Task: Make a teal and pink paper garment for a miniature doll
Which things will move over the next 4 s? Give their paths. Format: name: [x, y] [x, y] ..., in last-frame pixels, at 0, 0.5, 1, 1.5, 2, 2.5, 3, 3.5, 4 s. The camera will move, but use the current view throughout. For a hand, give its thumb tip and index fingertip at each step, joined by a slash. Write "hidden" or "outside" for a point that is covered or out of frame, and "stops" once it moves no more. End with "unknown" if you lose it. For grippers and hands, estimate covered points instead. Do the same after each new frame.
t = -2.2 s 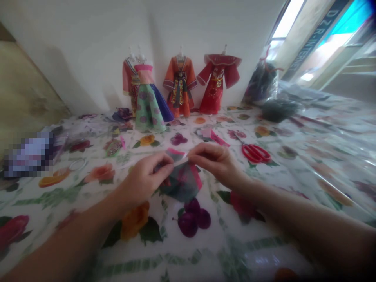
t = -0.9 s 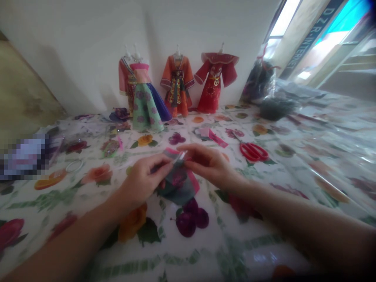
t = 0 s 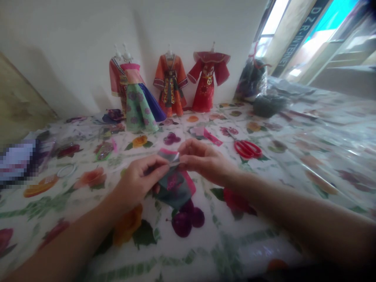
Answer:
teal and pink doll garment: [175, 183] [174, 184] [173, 185] [171, 187] [172, 187] [172, 187] [171, 188] [170, 189] [171, 192]
left hand: [170, 166]/[170, 168] [169, 165]/[169, 167] [170, 165]/[169, 168] [170, 165]/[169, 169] [169, 167]/[169, 169] [169, 167]/[168, 170] [169, 167]/[168, 170] [172, 167]/[167, 173] [172, 169]/[166, 177]
right hand: [181, 159]/[182, 152] [180, 163]/[183, 155] [180, 161]/[180, 156] [178, 163]/[178, 158] [180, 159]/[178, 157] [176, 164]/[175, 157] [176, 164]/[175, 157] [178, 174]/[177, 162] [174, 177]/[173, 169]

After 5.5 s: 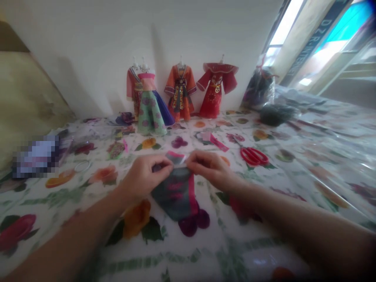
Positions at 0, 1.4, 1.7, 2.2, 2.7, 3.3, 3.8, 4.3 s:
left hand: [172, 166]/[174, 171] [176, 173]/[176, 177] [172, 169]/[171, 174] [171, 171]/[172, 176] [176, 172]/[175, 173] [177, 174]/[176, 180] [173, 169]/[174, 177] [166, 168]/[168, 174]
right hand: [187, 165]/[190, 171] [186, 173]/[184, 177] [189, 165]/[188, 170] [184, 168]/[182, 166] [187, 169]/[187, 175] [183, 174]/[182, 178] [188, 164]/[189, 172] [193, 164]/[191, 172]

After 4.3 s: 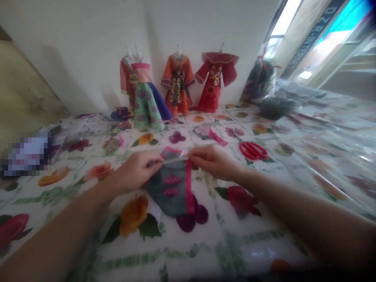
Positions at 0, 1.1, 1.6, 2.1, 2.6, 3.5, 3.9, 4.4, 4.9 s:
teal and pink doll garment: [172, 183] [173, 182] [170, 182] [171, 177] [173, 176] [172, 188] [168, 188] [165, 187] [163, 190]
left hand: [163, 164]/[166, 170] [176, 172]/[170, 179] [168, 164]/[165, 172] [160, 166]/[167, 171] [166, 166]/[164, 172] [171, 169]/[169, 175] [162, 166]/[167, 171] [145, 154]/[155, 150] [163, 162]/[169, 162]
right hand: [190, 159]/[189, 167] [184, 174]/[177, 174] [188, 162]/[188, 167] [192, 164]/[185, 167] [185, 155]/[181, 160] [180, 169]/[178, 174] [185, 160]/[187, 170] [188, 170]/[182, 177] [185, 213]/[177, 224]

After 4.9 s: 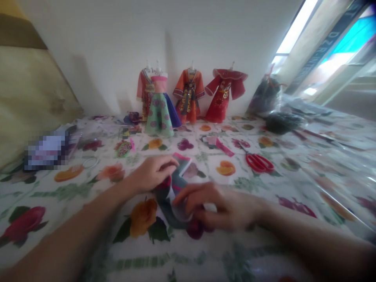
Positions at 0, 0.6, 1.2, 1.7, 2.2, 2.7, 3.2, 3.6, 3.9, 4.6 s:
teal and pink doll garment: [175, 194] [178, 201] [187, 197] [182, 198] [189, 199] [192, 205] [186, 201] [186, 203] [187, 206] [185, 201]
left hand: [174, 168]/[179, 168] [170, 173]/[172, 175] [184, 172]/[186, 171] [180, 175]/[180, 173] [182, 175]/[181, 173] [187, 178]/[182, 180] [180, 170]/[173, 173] [179, 175]/[180, 174] [181, 181]/[183, 186] [169, 167]/[169, 172]
right hand: [197, 219]/[189, 228] [187, 181]/[192, 188] [190, 171]/[192, 172] [191, 180]/[187, 180] [199, 180]/[193, 178] [191, 175]/[195, 184] [192, 178]/[190, 181] [189, 179]/[190, 184] [190, 182]/[192, 188] [194, 175]/[197, 181]

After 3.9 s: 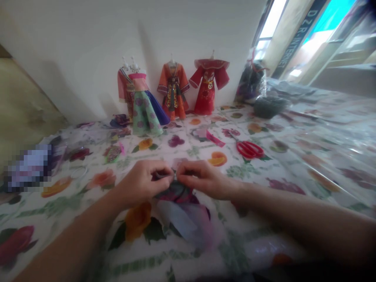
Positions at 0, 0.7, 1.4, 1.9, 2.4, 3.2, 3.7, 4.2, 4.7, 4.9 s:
teal and pink doll garment: [179, 203] [176, 198] [177, 200] [178, 200] [176, 197] [178, 195] [178, 195] [178, 195] [180, 188] [179, 185]
left hand: [171, 178]/[174, 183] [157, 167]/[158, 172] [171, 173]/[172, 175] [172, 170]/[169, 177] [168, 167]/[165, 175] [159, 163]/[159, 168] [164, 166]/[161, 172] [159, 165]/[158, 169] [167, 171]/[167, 173] [165, 166]/[167, 165]
right hand: [179, 179]/[182, 184] [182, 171]/[187, 177] [183, 174]/[182, 178] [182, 174]/[184, 180] [181, 169]/[180, 174] [182, 165]/[187, 172] [182, 165]/[187, 173] [183, 164]/[185, 171] [186, 157]/[185, 161] [186, 158]/[180, 156]

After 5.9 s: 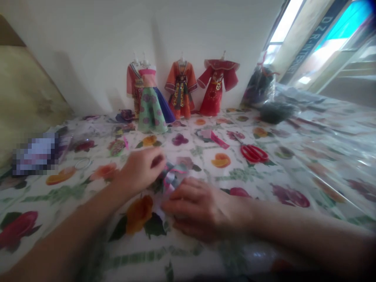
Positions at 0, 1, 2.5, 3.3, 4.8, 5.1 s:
teal and pink doll garment: [173, 180] [179, 187] [183, 183] [181, 173] [186, 184] [194, 183]
left hand: [165, 160]/[164, 163] [158, 162]/[159, 159] [182, 175]/[176, 164] [173, 165]/[163, 162] [163, 168]/[156, 165] [173, 193]/[167, 189]
right hand: [175, 224]/[163, 211] [196, 161]/[189, 155] [195, 151]/[192, 149] [198, 153]/[193, 141] [211, 164]/[203, 158] [209, 166]/[198, 162]

